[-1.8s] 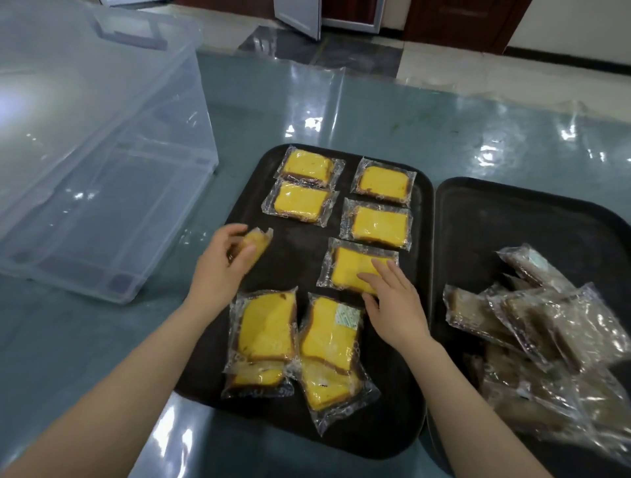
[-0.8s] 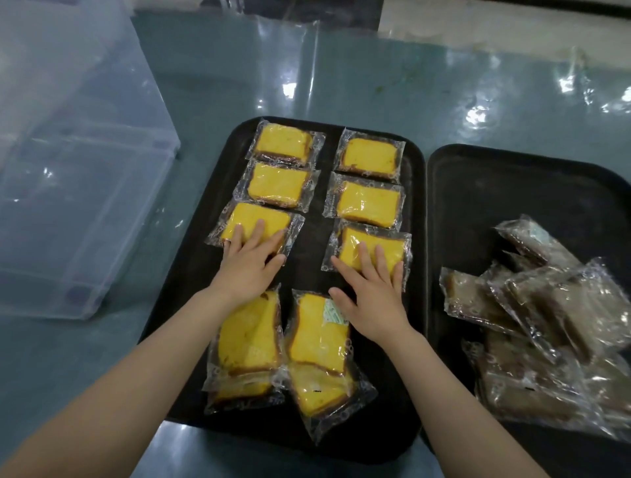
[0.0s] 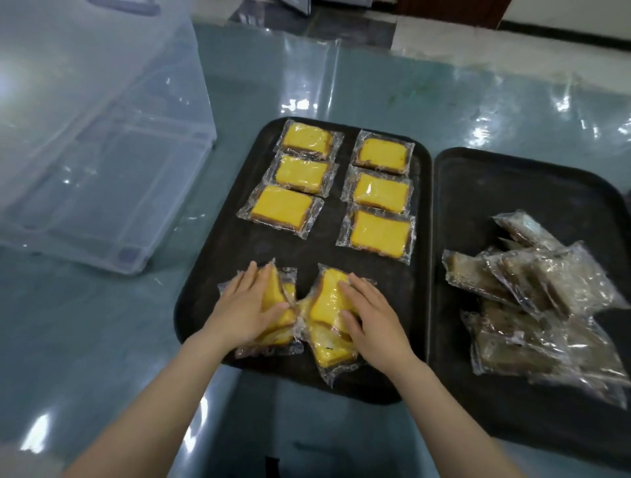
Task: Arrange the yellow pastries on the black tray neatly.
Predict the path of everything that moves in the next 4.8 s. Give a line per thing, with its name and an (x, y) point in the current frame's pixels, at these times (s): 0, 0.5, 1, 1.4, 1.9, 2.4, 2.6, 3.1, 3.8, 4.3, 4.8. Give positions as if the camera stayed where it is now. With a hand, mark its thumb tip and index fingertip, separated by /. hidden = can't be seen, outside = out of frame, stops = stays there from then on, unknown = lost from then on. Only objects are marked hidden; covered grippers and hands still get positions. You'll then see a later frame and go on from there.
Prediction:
wrapped yellow pastry: (268, 298) (253, 280) (261, 270) (262, 258) (265, 245) stops
wrapped yellow pastry: (335, 299) (353, 301) (357, 284) (375, 269) (373, 273) stops
wrapped yellow pastry: (271, 335) (271, 335) (271, 335) (271, 335) (271, 335) (270, 315) (268, 320) (260, 318) (241, 314) (239, 315) (246, 319)
wrapped yellow pastry: (333, 344) (333, 344) (333, 344) (333, 344) (333, 344) (338, 328) (358, 336) (355, 338) (348, 340) stops
left hand: (285, 301)/(268, 259) (229, 308)/(225, 273) (267, 290)/(268, 258) (277, 275)/(275, 246) (289, 289)/(281, 249) (303, 344)/(292, 286) (292, 349)/(291, 293) (278, 339)/(288, 318) (209, 285)/(209, 263) (271, 354)/(266, 303) (265, 348)/(261, 299)
right hand: (342, 309)/(341, 279) (367, 335)/(351, 293) (383, 280)/(372, 266) (354, 289)/(364, 265) (349, 307)/(358, 286) (341, 352)/(336, 314) (365, 361)/(346, 325) (348, 347)/(345, 325) (338, 348)/(343, 327) (320, 359)/(345, 316) (334, 354)/(347, 317)

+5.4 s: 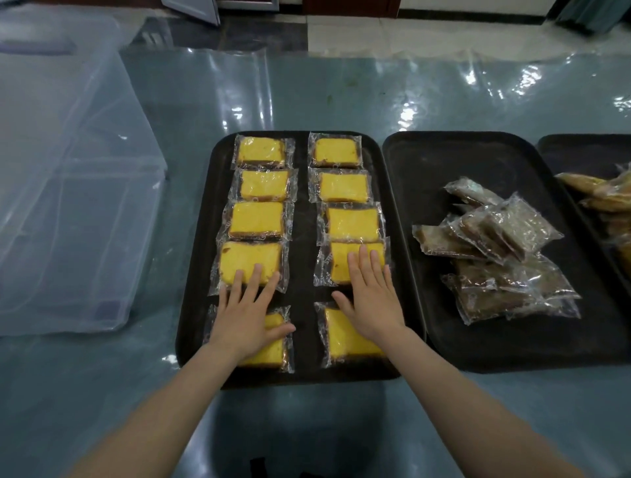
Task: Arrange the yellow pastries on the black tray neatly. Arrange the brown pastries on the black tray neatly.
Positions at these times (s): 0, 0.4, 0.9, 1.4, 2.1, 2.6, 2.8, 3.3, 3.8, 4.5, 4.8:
wrapped yellow pastry: (356, 262) (356, 274) stops
wrapped brown pastry: (483, 234) (483, 234) (483, 234) (483, 234) (483, 234) (470, 209) (450, 186) (439, 155) stops
wrapped brown pastry: (523, 226) (523, 226) (523, 226) (523, 226) (526, 230) (555, 170) (520, 152) (498, 149) stops
wrapped brown pastry: (473, 192) (473, 192) (473, 192) (473, 192) (473, 192) (473, 192) (473, 192) (473, 192) (473, 192) (521, 183) (522, 183)
left hand: (294, 323)/(274, 268) (290, 323)/(277, 280) (284, 332)/(263, 286) (317, 338)/(304, 294) (483, 258)/(473, 240) (457, 219)/(453, 219) (436, 196)/(437, 196) (439, 159)/(429, 133) (464, 162)/(458, 144) (467, 229)/(440, 212) (479, 232)/(482, 195)
right hand: (335, 289)/(355, 250) (337, 296)/(339, 265) (340, 302)/(348, 267) (408, 333)/(410, 303) (543, 253)/(539, 237) (575, 186)/(569, 174) (536, 169)/(529, 159) (493, 176)/(501, 148) (491, 172)/(489, 150) (525, 197)/(522, 193) (527, 201)/(560, 170)

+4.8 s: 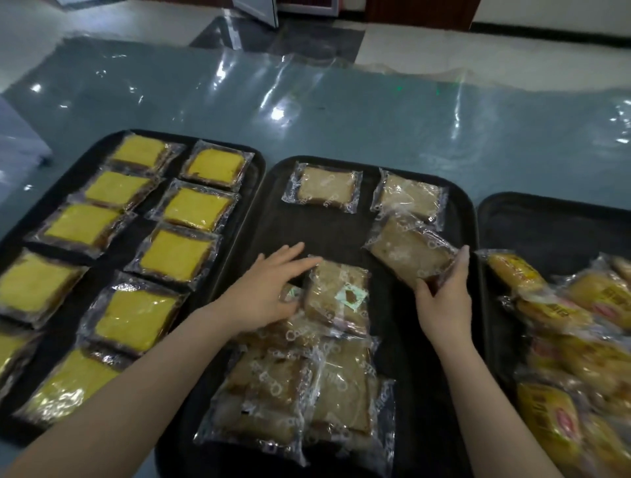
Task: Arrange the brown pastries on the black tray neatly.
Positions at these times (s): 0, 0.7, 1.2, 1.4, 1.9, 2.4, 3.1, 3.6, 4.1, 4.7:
wrapped brown pastry: (337, 296) (366, 308) (317, 238) (314, 235) stops
wrapped brown pastry: (342, 384) (342, 384) (342, 384) (342, 384) (342, 384) (342, 384) (365, 365) (416, 345) (413, 321) (404, 305)
wrapped brown pastry: (281, 317) (296, 322) (302, 309) (302, 309) (302, 309) (302, 309) (294, 328) (281, 345) (292, 284) (306, 289)
left hand: (305, 304)/(324, 255) (342, 301)/(345, 290) (288, 212)/(281, 237) (288, 206)/(286, 190) (328, 266)/(330, 237) (318, 262)/(326, 234) (290, 373)/(302, 311) (273, 349)/(287, 331) (272, 246)/(281, 231) (318, 322)/(323, 280)
right hand: (412, 277)/(468, 244) (394, 285)/(400, 250) (392, 285)/(401, 252) (399, 288)/(411, 256) (394, 289)/(404, 261) (388, 288)/(401, 253) (399, 368)/(415, 332) (393, 373)/(415, 328) (387, 340)/(393, 297) (373, 317)/(384, 272)

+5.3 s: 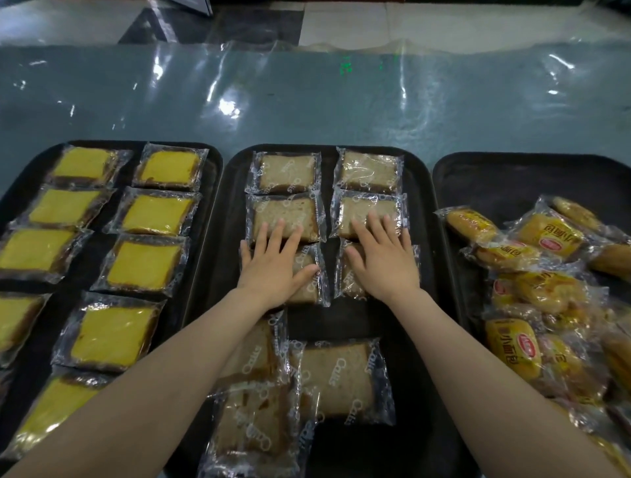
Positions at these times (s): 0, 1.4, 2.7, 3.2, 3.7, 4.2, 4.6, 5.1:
wrapped brown pastry: (340, 379) (330, 373) (402, 339) (402, 339) (402, 339) (402, 339) (402, 339) (399, 346)
wrapped brown pastry: (246, 353) (264, 326) (252, 344) (269, 347) (274, 342) (267, 354) stops
wrapped brown pastry: (253, 422) (253, 422) (280, 393) (352, 452) (395, 424) (396, 444) (384, 427) (385, 429)
left hand: (316, 264)/(299, 223) (242, 369)/(244, 319) (223, 416)/(225, 354) (239, 391)/(266, 351) (260, 402)/(274, 378) (265, 437)/(273, 383) (259, 425)/(266, 373) (286, 428)/(278, 346)
right hand: (350, 244)/(356, 216) (346, 378)/(340, 352) (277, 425)/(310, 379) outside/(384, 441) (430, 468)/(417, 473) outside/(395, 428) (372, 432)/(401, 384) (355, 404)/(380, 348)

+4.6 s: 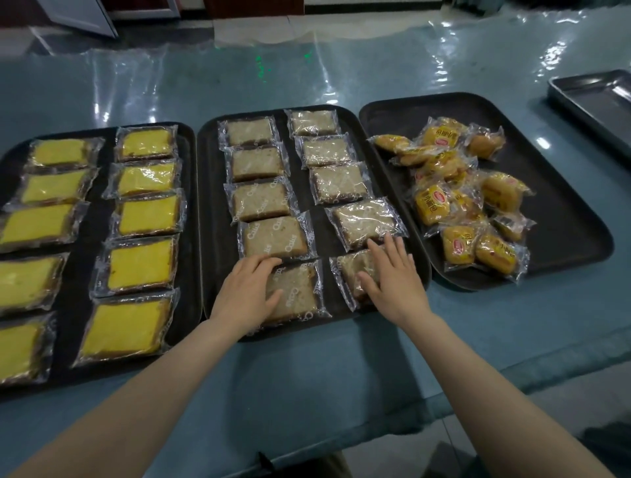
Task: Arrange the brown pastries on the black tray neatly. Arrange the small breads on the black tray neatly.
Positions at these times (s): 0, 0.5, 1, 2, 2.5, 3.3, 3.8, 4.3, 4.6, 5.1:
small bread in yellow wrapper: (392, 143) (392, 143) (392, 143) (392, 143) (392, 143) (392, 143) (392, 143) (392, 143) (392, 143) (398, 124)
small bread in yellow wrapper: (485, 143) (485, 143) (485, 143) (485, 143) (485, 143) (485, 143) (485, 143) (485, 143) (487, 143) (470, 163)
left hand: (282, 286)/(277, 253) (302, 278)/(282, 234) (298, 274)/(279, 236) (298, 240)/(282, 209) (288, 202)/(273, 177) (290, 179)/(270, 151) (362, 195)/(341, 152) (422, 169)/(404, 142) (439, 155)/(418, 135) (409, 137)/(393, 129)
right hand: (360, 269)/(371, 236) (344, 258)/(352, 222) (340, 255)/(337, 222) (343, 231)/(341, 204) (336, 199)/(331, 181) (324, 170)/(319, 146) (432, 204)/(426, 182) (515, 169)/(505, 157) (510, 130)/(504, 123) (452, 123)/(443, 121)

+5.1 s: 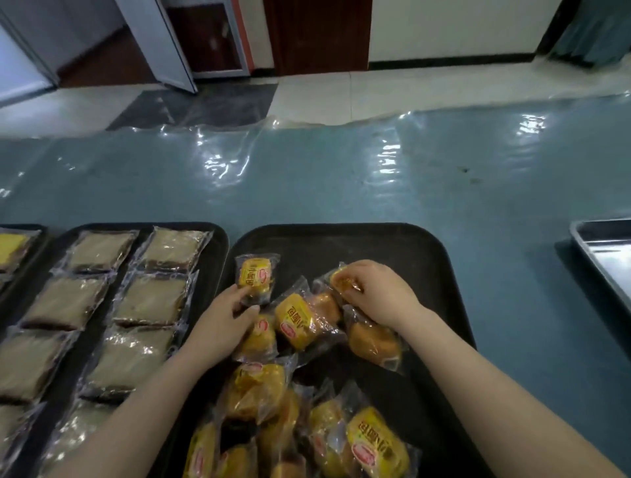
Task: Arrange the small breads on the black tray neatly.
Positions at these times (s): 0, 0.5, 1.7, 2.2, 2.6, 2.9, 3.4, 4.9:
small bread in yellow wrapper: (255, 276) (267, 254) (269, 254) (275, 268) (267, 253) (267, 252) (261, 257) (261, 257)
small bread in yellow wrapper: (343, 280) (381, 247) (319, 243) (330, 243) (330, 244) (319, 244) stops
small bread in yellow wrapper: (374, 342) (374, 342) (374, 342) (374, 342) (374, 342) (374, 342) (367, 343) (391, 303)
small bread in yellow wrapper: (296, 320) (296, 320) (296, 320) (296, 320) (296, 320) (296, 320) (304, 337) (309, 350)
left hand: (257, 303)/(252, 280) (263, 261)/(257, 236) (285, 273)/(282, 248) (268, 260)/(268, 253) (291, 270)/(288, 246) (301, 271)/(288, 240) (289, 315)/(287, 288) (303, 351)/(292, 320)
right hand: (341, 286)/(334, 278) (365, 272)/(364, 243) (324, 277)/(311, 249) (335, 276)/(327, 247) (332, 278)/(328, 249) (320, 276)/(316, 252) (343, 358)/(343, 317) (380, 322)/(397, 301)

